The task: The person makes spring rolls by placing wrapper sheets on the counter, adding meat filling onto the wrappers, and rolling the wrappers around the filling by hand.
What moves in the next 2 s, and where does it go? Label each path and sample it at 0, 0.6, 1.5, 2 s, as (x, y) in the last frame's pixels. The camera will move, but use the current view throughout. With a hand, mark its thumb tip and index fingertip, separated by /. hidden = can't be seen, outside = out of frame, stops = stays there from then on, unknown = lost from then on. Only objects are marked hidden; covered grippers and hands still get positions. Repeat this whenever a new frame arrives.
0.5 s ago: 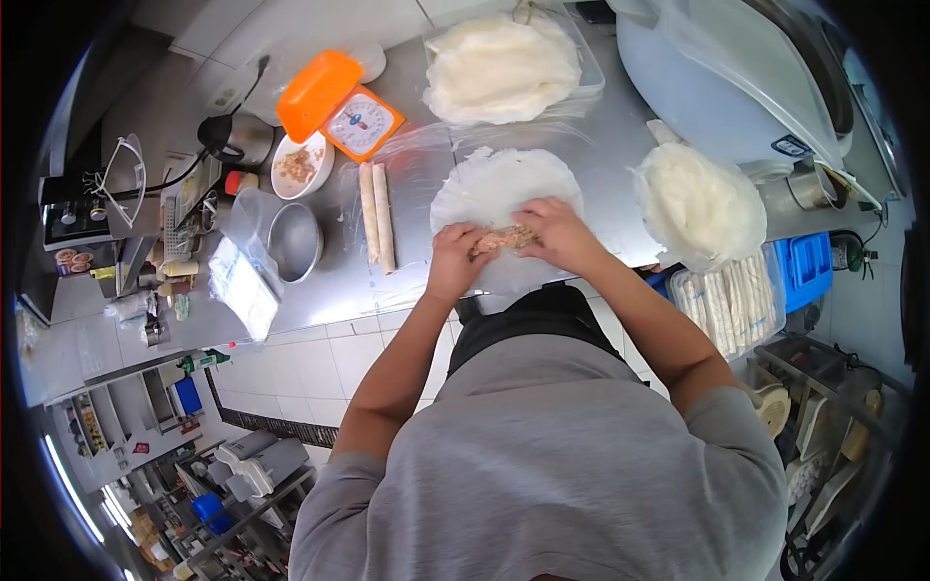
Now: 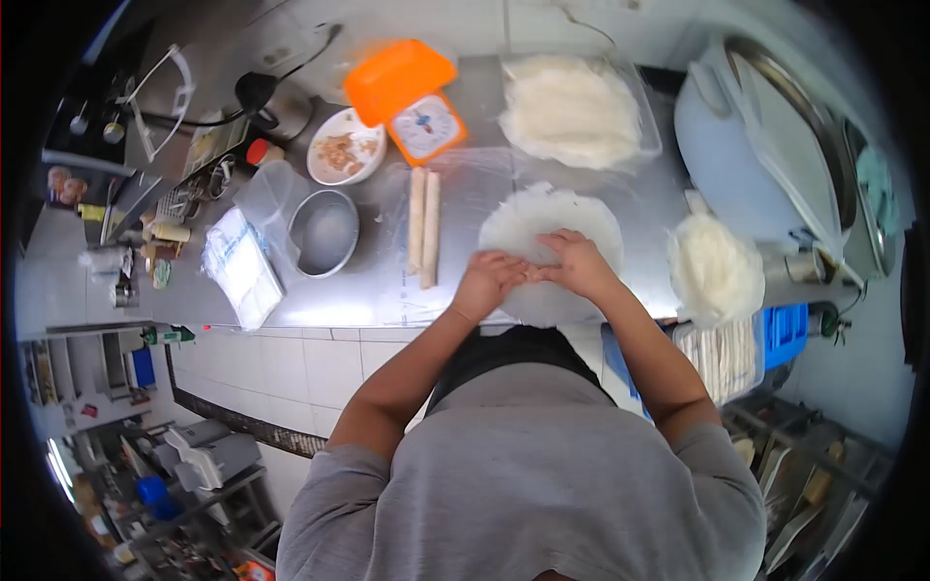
strip of meat filling: (532, 272) (452, 272) (561, 273) (575, 274)
left hand: (518, 283)/(520, 253) (378, 311)/(376, 295) (554, 283)/(557, 269) (565, 279)/(570, 266)
right hand: (539, 275)/(535, 245) (366, 169)/(361, 160) (567, 284)/(562, 257) (581, 284)/(579, 266)

